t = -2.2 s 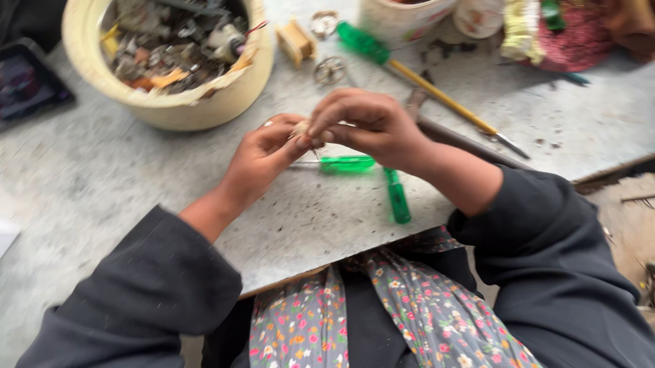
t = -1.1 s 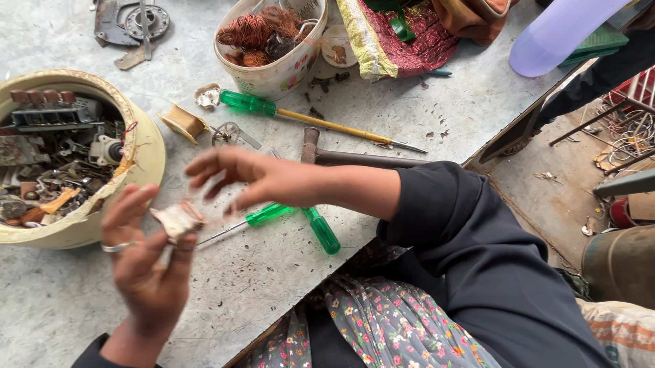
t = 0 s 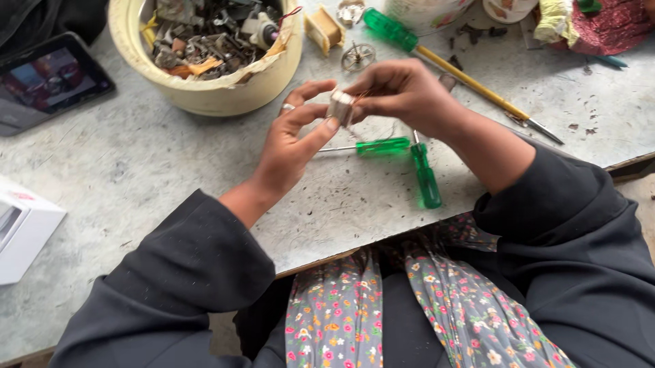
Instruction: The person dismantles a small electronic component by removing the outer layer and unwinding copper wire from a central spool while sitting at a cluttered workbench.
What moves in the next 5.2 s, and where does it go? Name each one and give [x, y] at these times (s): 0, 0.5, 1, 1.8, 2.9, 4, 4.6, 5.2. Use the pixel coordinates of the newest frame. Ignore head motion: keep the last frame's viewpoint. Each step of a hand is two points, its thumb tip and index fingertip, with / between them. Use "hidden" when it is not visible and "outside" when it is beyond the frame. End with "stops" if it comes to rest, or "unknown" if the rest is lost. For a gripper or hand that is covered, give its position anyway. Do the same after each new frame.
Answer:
small spool wound with copper wire: [341, 107] [322, 104] [355, 116] [344, 120] [345, 129] [343, 130] [343, 139] [343, 140]
left hand: [334, 127]/[343, 115] [321, 114]/[329, 111] [333, 143]/[346, 122] [326, 126]/[339, 124] [335, 143]/[336, 130] [342, 165]/[339, 158] [322, 153]/[323, 152] [343, 189]/[331, 187]
right hand: [360, 107]/[349, 96] [383, 84]/[379, 59] [343, 136]/[327, 79] [349, 103]/[340, 127] [337, 149]/[341, 118] [346, 142]/[331, 125] [349, 144]/[331, 121] [350, 144]/[336, 128]

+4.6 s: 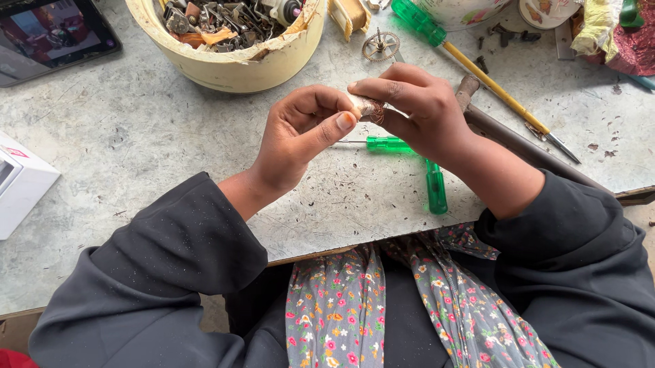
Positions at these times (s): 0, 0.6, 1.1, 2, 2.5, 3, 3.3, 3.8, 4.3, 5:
small spool wound with copper wire: [366, 108] [366, 110] [380, 102] [349, 133] [347, 123] [345, 115] [351, 113] [352, 121] stops
left hand: [345, 120]/[344, 121] [364, 160]/[351, 158] [367, 165]/[360, 149] [348, 116]/[334, 124] [328, 90]/[332, 95] [360, 133]/[353, 95] [362, 133]/[359, 97] [348, 130]/[357, 97] [347, 120]/[358, 99] [338, 120]/[354, 93]
right hand: [370, 116]/[355, 88] [370, 117]/[357, 98] [386, 118]/[366, 91] [360, 140]/[361, 113] [363, 124]/[364, 108] [360, 119]/[357, 92] [363, 111]/[363, 102] [390, 78]/[388, 78] [378, 107]/[376, 105] [374, 116]/[375, 90]

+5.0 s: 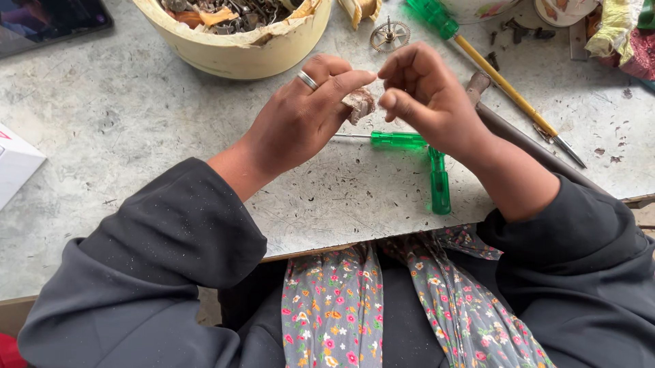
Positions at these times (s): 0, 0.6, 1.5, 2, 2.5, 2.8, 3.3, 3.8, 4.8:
small spool wound with copper wire: [359, 105] [367, 108] [367, 102] [360, 117] [380, 130] [378, 127] [364, 111] [363, 119] [376, 120]
left hand: [347, 105]/[367, 78] [354, 109]/[362, 96] [359, 104]/[366, 91] [340, 121]/[356, 98] [372, 130]/[380, 117] [376, 124]/[390, 123] [373, 127]/[361, 94] [364, 127]/[372, 107] [370, 111]/[383, 99]
right hand: [384, 104]/[386, 77] [358, 123]/[366, 99] [370, 120]/[386, 108] [375, 131]/[384, 122] [397, 129]/[393, 130] [410, 126]/[410, 137] [393, 110]/[395, 115] [373, 129]/[384, 124] [392, 115]/[399, 126]

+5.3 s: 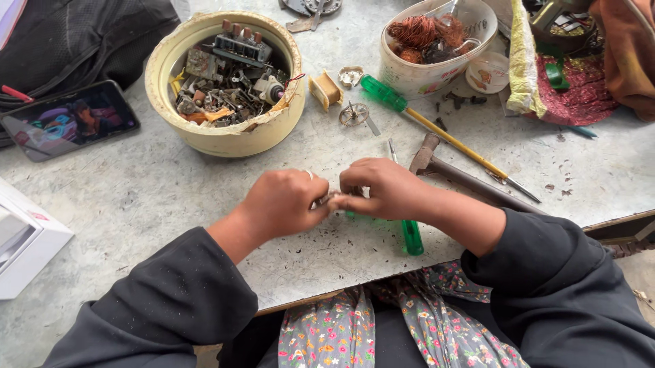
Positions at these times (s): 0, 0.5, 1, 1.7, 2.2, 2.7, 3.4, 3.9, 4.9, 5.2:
small spool wound with copper wire: [330, 199] [337, 227] [332, 225] [312, 176] [314, 156] [341, 183] [328, 163] [324, 156] [322, 151] [329, 155]
small beige spool casing fragment: hidden hidden hidden [377, 130] [378, 126] [343, 203] stops
left hand: [337, 204]/[316, 200] [338, 244]/[313, 234] [326, 236]/[300, 224] [304, 186]/[321, 160] [315, 166]/[318, 144] [343, 181]/[349, 165] [322, 169]/[324, 152] [323, 169]/[317, 136] [324, 160]/[324, 146] [328, 165]/[327, 147]
right hand: [337, 208]/[353, 197] [346, 240]/[361, 233] [343, 223]/[369, 217] [380, 142]/[378, 142] [377, 144]/[379, 138] [367, 181]/[360, 162] [336, 177]/[341, 150] [339, 166]/[340, 151] [338, 162]/[341, 152] [346, 157]/[346, 153]

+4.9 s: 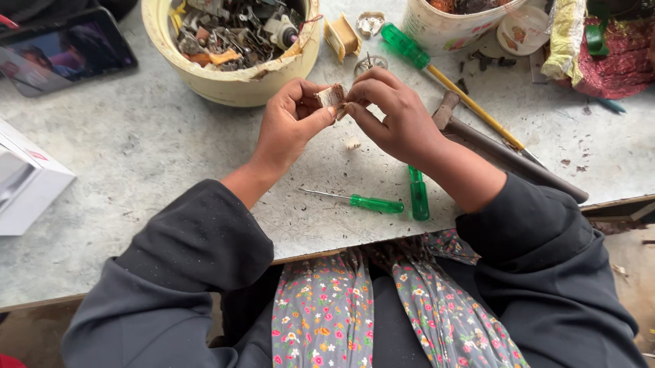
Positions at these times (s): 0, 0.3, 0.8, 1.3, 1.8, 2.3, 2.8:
small spool wound with copper wire: [332, 99] [338, 105] [341, 118] [325, 101] [359, 85] [348, 87] [336, 93]
left hand: [332, 110]/[334, 95] [337, 116]/[337, 96] [355, 127]/[343, 108] [331, 112]/[332, 71] [351, 116]/[345, 101] [344, 107]/[329, 91] [329, 100]/[342, 98]
right hand: [348, 113]/[352, 102] [356, 109]/[356, 105] [354, 118]/[354, 109] [341, 116]/[345, 104] [374, 97]/[374, 93] [363, 105]/[364, 100] [352, 110]/[352, 101]

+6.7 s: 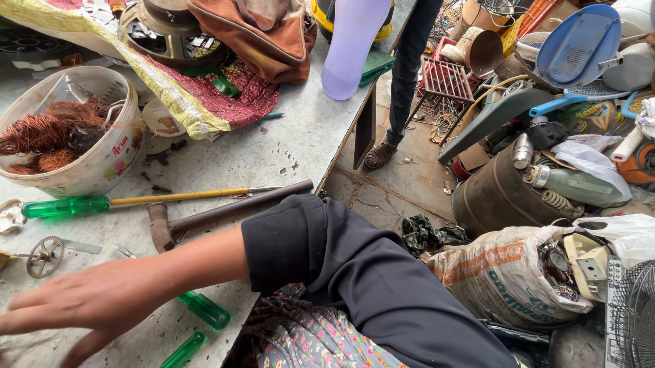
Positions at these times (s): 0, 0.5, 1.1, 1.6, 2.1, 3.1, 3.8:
small spool wound with copper wire: hidden hidden outside [6, 365] [17, 365] [11, 364] [3, 366]
right hand: [67, 367]/outside [77, 328]/[42, 339] [76, 326]/[56, 333] outside outside [47, 340]/[16, 346] [43, 352]/[27, 344]

